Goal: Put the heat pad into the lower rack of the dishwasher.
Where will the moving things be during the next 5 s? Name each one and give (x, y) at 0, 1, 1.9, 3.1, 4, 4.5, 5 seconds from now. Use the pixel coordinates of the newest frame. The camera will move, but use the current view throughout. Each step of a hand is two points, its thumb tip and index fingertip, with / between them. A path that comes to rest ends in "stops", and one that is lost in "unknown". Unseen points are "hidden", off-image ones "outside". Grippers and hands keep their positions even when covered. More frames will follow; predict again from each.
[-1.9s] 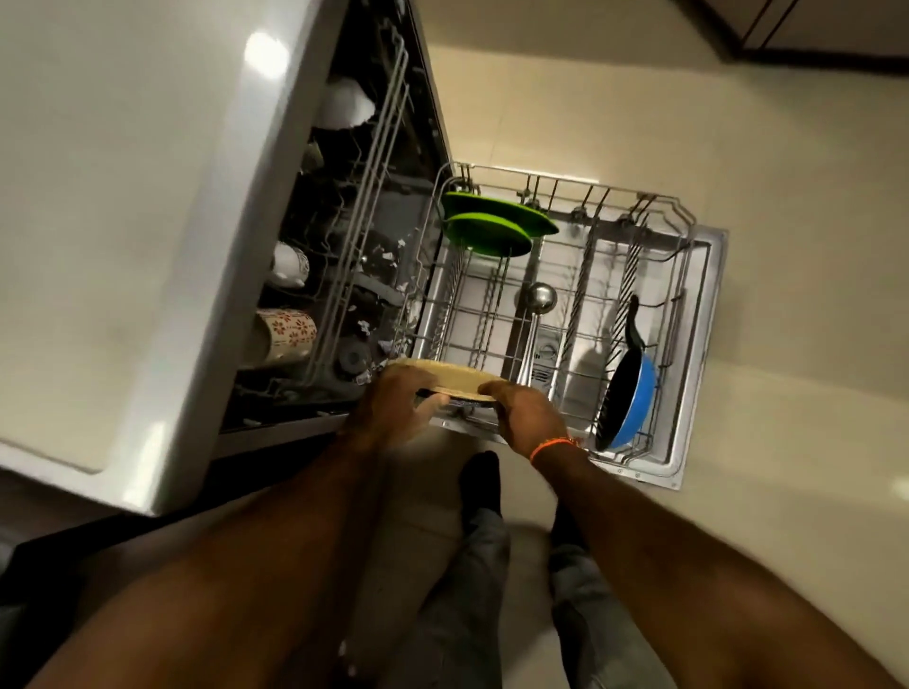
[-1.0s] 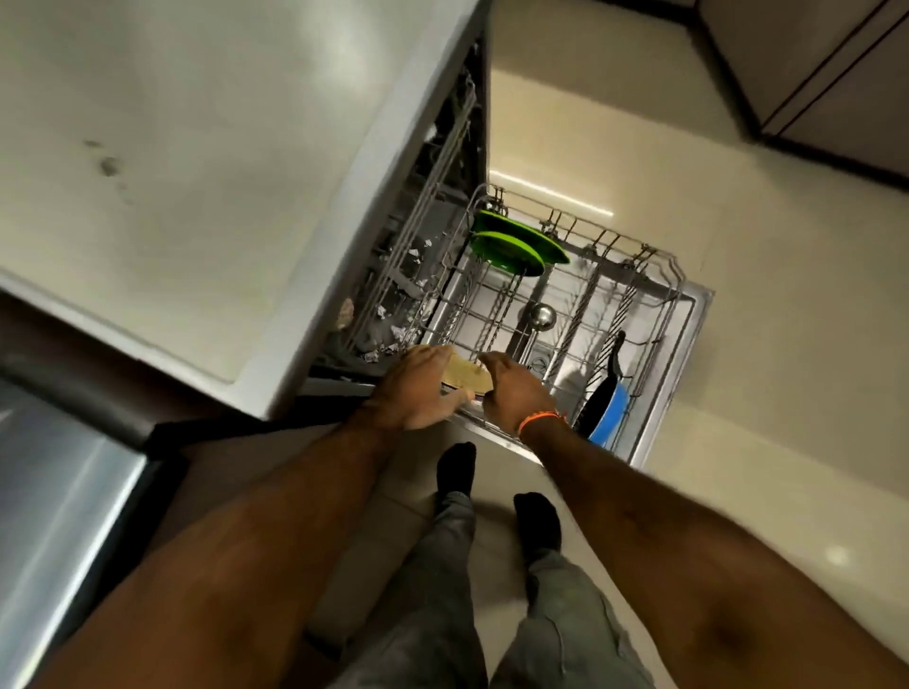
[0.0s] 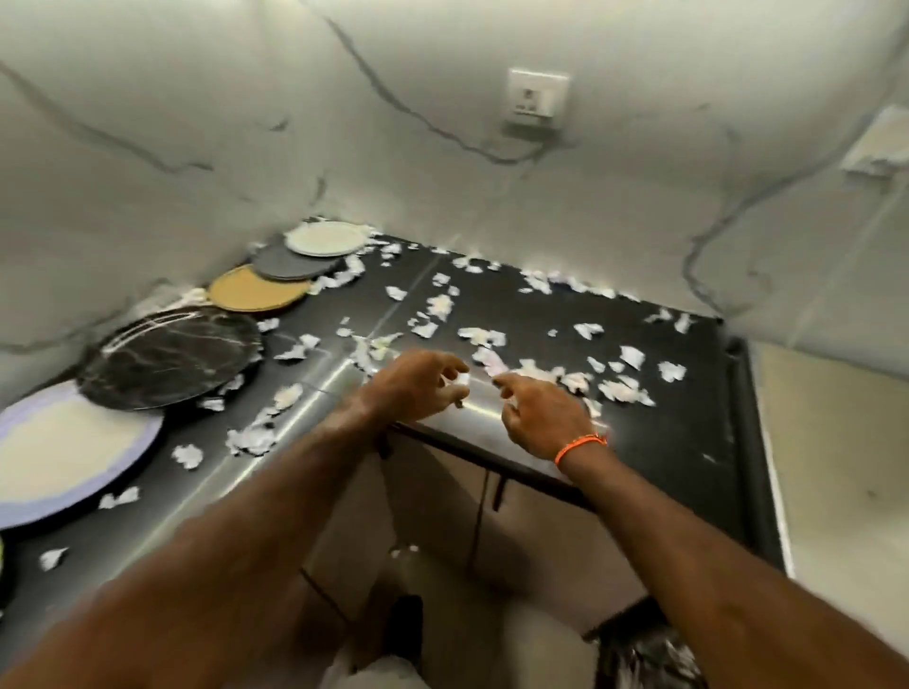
yellow speckled round heat pad: (256, 290) (236, 251) (376, 279) outside outside outside outside
left hand: (468, 394)/(466, 373) (256, 303)/(259, 300) (357, 303)/(369, 295) outside outside outside outside
right hand: (508, 406)/(492, 379) (288, 304)/(273, 279) (418, 316)/(409, 306) outside outside outside outside

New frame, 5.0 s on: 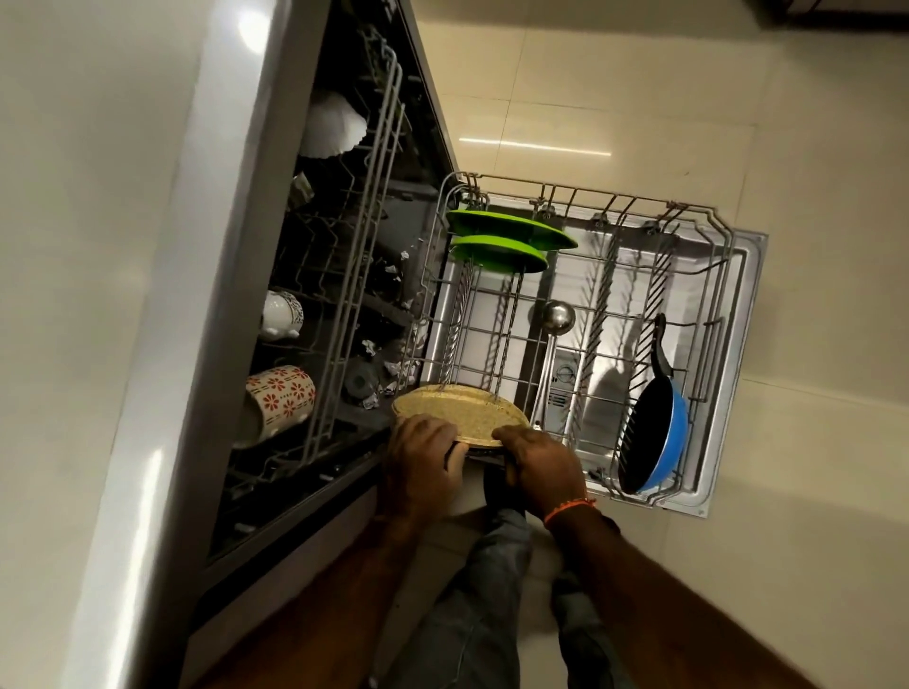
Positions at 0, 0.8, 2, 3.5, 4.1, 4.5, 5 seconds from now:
left hand: (460, 450)/(453, 433) (470, 452)/(467, 441) outside outside outside unknown
right hand: (511, 466)/(497, 439) (515, 460)/(504, 436) outside outside outside outside unknown

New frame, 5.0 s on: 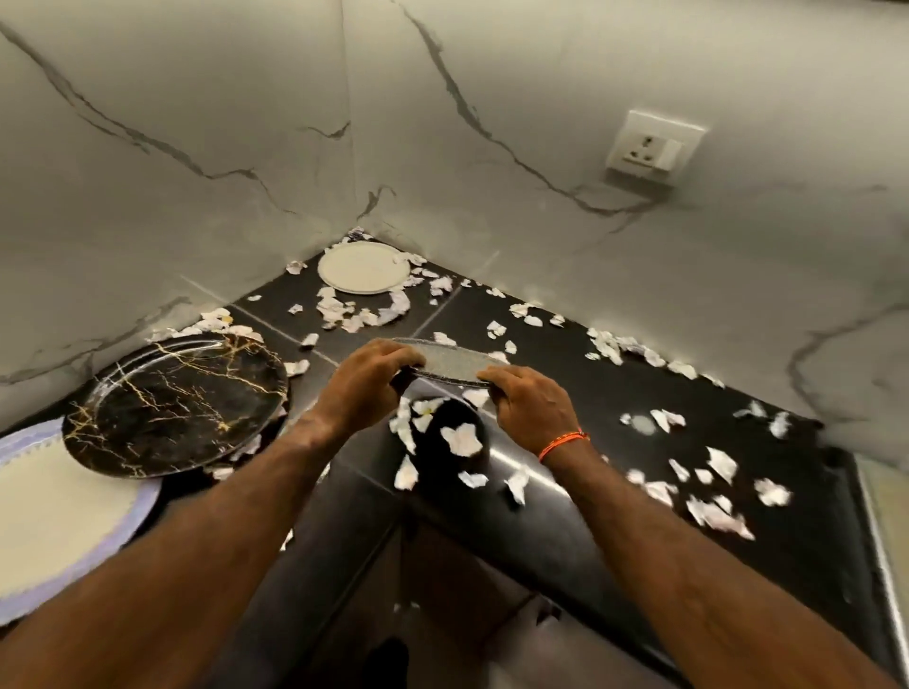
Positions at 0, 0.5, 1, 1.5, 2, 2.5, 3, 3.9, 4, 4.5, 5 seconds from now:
gray speckled round heat pad: (449, 362) (784, 558) outside outside outside outside outside outside outside hidden hidden
left hand: (411, 376)/(423, 362) (726, 560)/(733, 535) outside outside outside outside outside outside outside outside (707, 666)/(695, 609)
right hand: (495, 387)/(481, 375) (840, 652)/(820, 600) outside outside outside outside outside outside outside outside outside/(727, 650)

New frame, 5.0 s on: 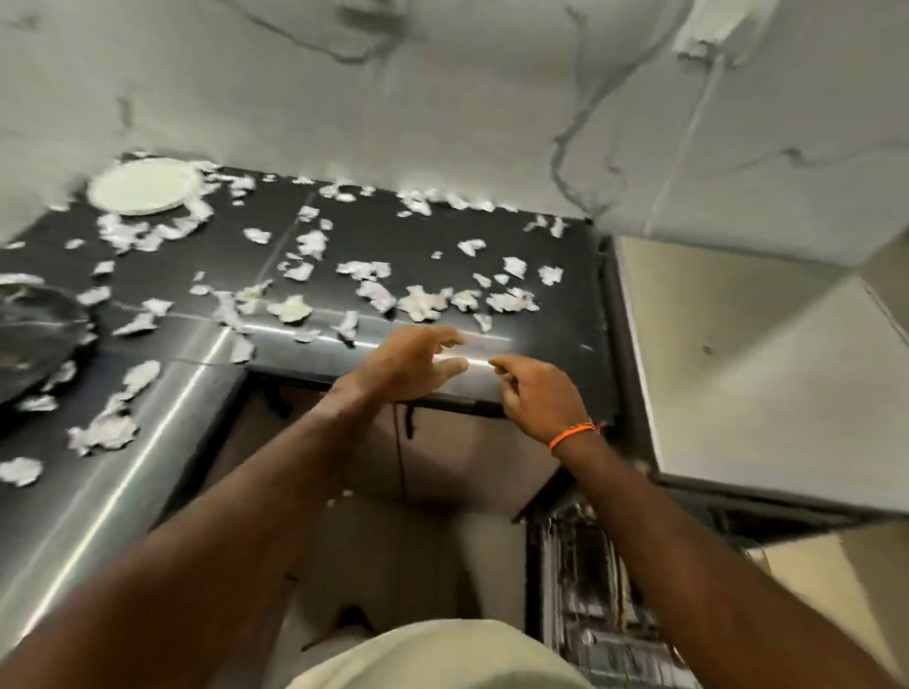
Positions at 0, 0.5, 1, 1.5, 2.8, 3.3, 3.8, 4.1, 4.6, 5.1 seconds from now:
small white round plate: (143, 186) (143, 186) (143, 186) (138, 175) (156, 168) (323, 227) (590, 314) (782, 427) (841, 622) (694, 586)
left hand: (466, 368)/(461, 342) (231, 276)/(215, 244) (144, 209)/(124, 191) (132, 214)/(101, 197) (119, 175)/(121, 167) (296, 237)/(299, 229) (556, 318)/(563, 308) (743, 424)/(761, 416) (828, 597)/(838, 591) (664, 570)/(676, 574)
right hand: (502, 381)/(489, 361) (270, 275)/(258, 252) (188, 193)/(175, 178) (195, 194)/(182, 178) (207, 169)/(198, 168) (376, 253)/(361, 240) (628, 377)/(615, 341) (801, 503)/(793, 467) (830, 681)/(833, 653) (674, 639)/(682, 620)

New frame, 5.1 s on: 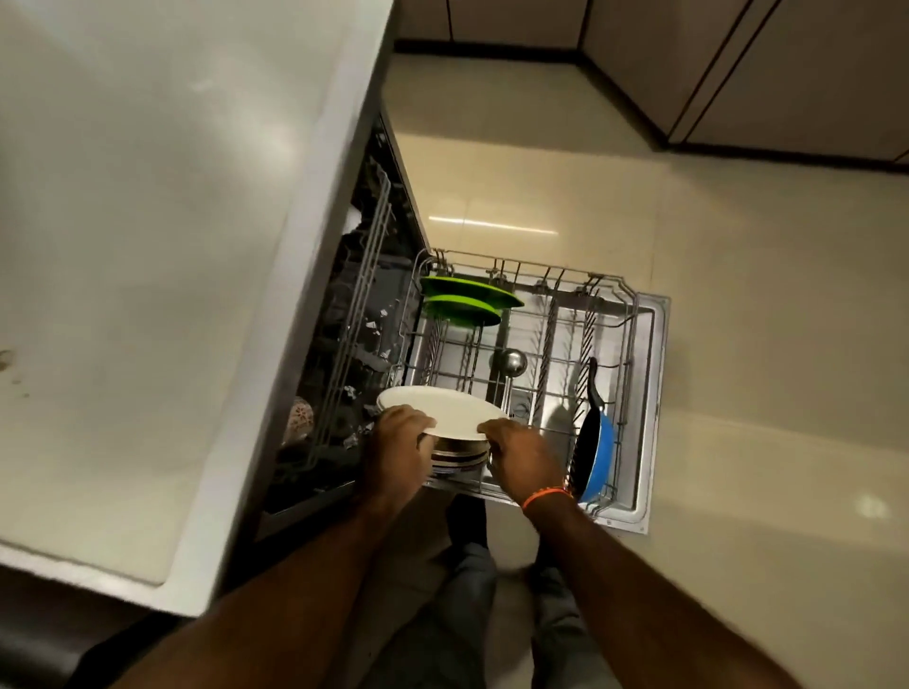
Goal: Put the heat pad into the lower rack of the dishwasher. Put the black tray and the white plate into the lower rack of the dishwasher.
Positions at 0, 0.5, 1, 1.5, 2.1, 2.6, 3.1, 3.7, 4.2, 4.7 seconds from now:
left hand: (425, 444)/(430, 428) (433, 421)/(436, 408) (443, 411)/(433, 388) (399, 537)/(376, 492) outside unknown
right hand: (498, 455)/(481, 432) (478, 426)/(474, 412) (487, 426)/(476, 397) (433, 520)/(411, 476) outside unknown

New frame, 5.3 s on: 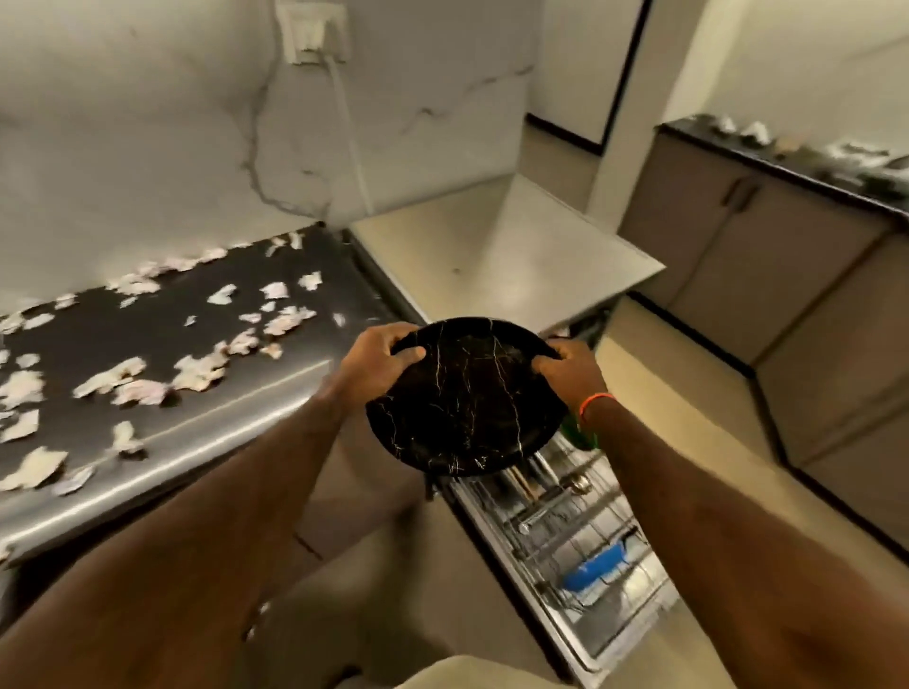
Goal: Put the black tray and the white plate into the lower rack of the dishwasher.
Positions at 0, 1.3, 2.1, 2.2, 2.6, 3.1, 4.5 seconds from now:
black gold-veined round tray: (467, 396) (703, 433) (675, 448) (676, 446) (689, 431) (689, 431) hidden
left hand: (421, 353)/(427, 343) (672, 406)/(679, 403) (654, 427)/(669, 422) (654, 427)/(670, 416) (658, 422)/(665, 402) (641, 401)/(631, 381) outside
right hand: (535, 366)/(536, 372) (740, 476)/(735, 457) (704, 482)/(708, 471) (702, 476)/(711, 462) (696, 453)/(706, 437) (671, 405)/(663, 386) outside

